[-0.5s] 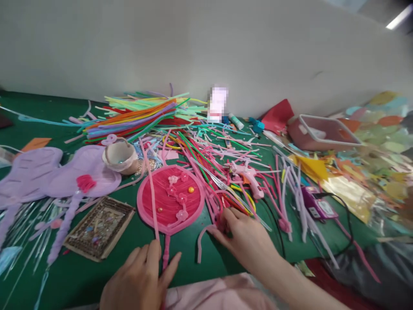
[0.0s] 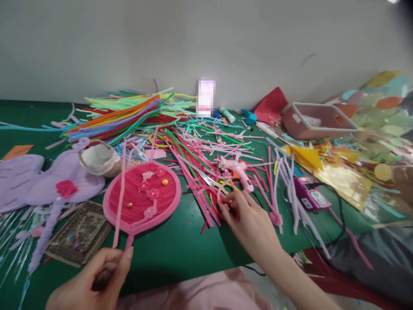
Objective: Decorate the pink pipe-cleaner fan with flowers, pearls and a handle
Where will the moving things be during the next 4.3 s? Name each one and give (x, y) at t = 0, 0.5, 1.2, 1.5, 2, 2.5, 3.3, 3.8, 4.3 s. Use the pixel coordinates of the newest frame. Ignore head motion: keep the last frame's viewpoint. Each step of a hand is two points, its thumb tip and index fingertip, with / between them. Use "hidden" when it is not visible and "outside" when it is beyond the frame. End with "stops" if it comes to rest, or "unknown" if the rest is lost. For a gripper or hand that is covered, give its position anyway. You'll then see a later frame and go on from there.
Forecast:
white pearl bead: hidden (205, 207) (206, 210) (159, 224) (159, 223) (178, 231) (187, 227) stops
long light pink pipe cleaner: hidden hidden (137, 190) (131, 190) (131, 190) (131, 190) (129, 189) (127, 192) (126, 195)
right hand: (225, 204)/(224, 207) (209, 210)/(206, 209) (209, 210)/(206, 210) (164, 221)/(159, 222) (162, 222)/(156, 219) (180, 229)/(178, 227) (223, 192)/(222, 198) (210, 204)/(209, 198) (216, 201)/(212, 201)

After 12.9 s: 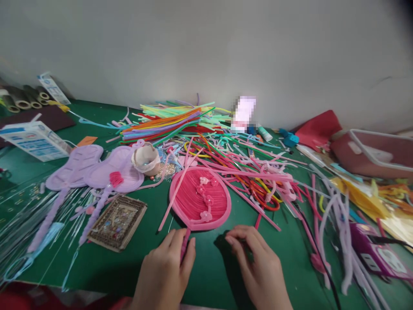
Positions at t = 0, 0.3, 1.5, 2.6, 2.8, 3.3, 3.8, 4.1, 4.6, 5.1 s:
pink hot glue gun: (282, 183) (282, 183) (282, 183) (285, 181) (322, 164) (264, 204) (232, 219) stops
left hand: (189, 241)/(189, 238) (189, 239)/(189, 230) (189, 233)/(194, 231) (225, 254)/(226, 256) (228, 258)/(224, 260) (174, 239)/(175, 236) (175, 238)/(178, 234) (173, 239)/(176, 236) (172, 235)/(173, 234) (172, 235)/(173, 233)
right hand: (231, 239)/(227, 244) (229, 226)/(226, 224) (293, 187)/(296, 191) (283, 184)/(285, 191) (301, 181)/(305, 176) (257, 217)/(281, 232) (242, 233)/(253, 250) (240, 235)/(249, 251) (246, 236)/(252, 251) (246, 236)/(250, 251)

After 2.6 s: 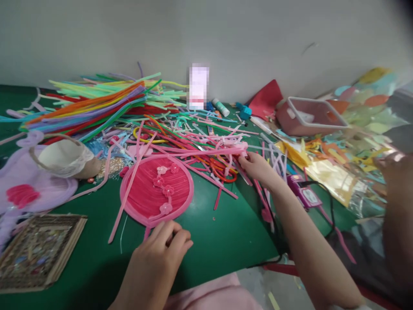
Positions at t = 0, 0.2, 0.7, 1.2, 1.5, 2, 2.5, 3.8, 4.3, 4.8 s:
pink hot glue gun: (239, 153) (265, 131) (216, 183) (189, 206) (188, 208) (193, 207) (192, 206) (204, 191) (229, 175) (245, 169)
left hand: (187, 240)/(189, 241) (186, 245)/(185, 247) (119, 250)/(124, 243) (124, 246)/(130, 239) (120, 249)/(127, 243) (119, 245)/(125, 241) (121, 244)/(125, 239) (131, 240)/(137, 234) (137, 221)/(150, 218) (146, 215)/(153, 217)
right hand: (239, 157)/(241, 163) (251, 151)/(254, 146) (212, 196)/(232, 204) (198, 216)/(207, 231) (197, 218)/(203, 233) (202, 218)/(206, 232) (203, 217)/(204, 233) (194, 211)/(216, 226) (217, 190)/(235, 199) (238, 178)/(249, 189)

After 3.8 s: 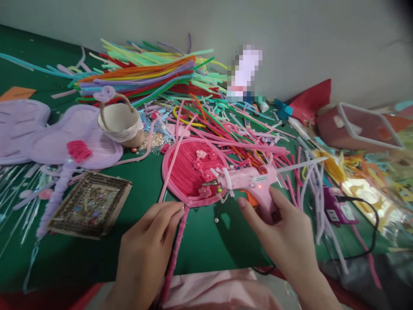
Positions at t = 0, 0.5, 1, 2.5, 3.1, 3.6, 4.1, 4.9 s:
pink hot glue gun: (253, 183) (274, 172) (284, 170) (283, 178) stops
left hand: (177, 214)/(181, 210) (186, 197)/(192, 197) (190, 194)/(193, 197) (168, 228)/(173, 223) stops
right hand: (240, 200)/(265, 220) (260, 184)/(275, 198) (275, 177)/(285, 190) (200, 204)/(195, 204) (198, 206)/(193, 204) (196, 207)/(192, 204) (196, 209)/(192, 207) (195, 207)/(192, 208)

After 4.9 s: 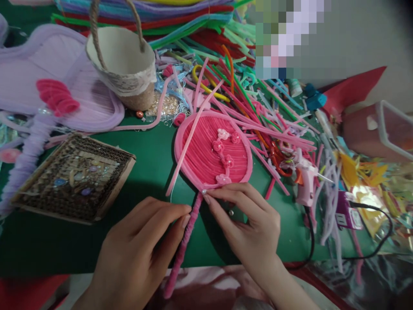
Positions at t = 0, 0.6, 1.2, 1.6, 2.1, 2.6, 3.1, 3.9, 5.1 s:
round pink pipe-cleaner fan: (213, 152) (213, 152) (216, 152) (219, 154) (222, 153) (220, 153) (218, 153) (223, 150) (225, 150)
white pearl bead: (204, 192) (205, 192) (206, 192) (213, 193) stops
left hand: (184, 220)/(190, 217) (180, 219)/(188, 216) (190, 220)/(194, 216) (195, 225)/(199, 216) (197, 224)/(200, 219) (199, 225)/(204, 207) (197, 222)/(203, 205) (202, 223)/(197, 200) (202, 222)/(199, 202)
right hand: (213, 196)/(210, 197) (222, 194)/(214, 192) (219, 196)/(212, 194) (221, 211)/(214, 203) (221, 202)/(216, 193) (226, 191)/(212, 187) (223, 184)/(210, 187) (220, 179)/(215, 182) (212, 180)/(208, 182)

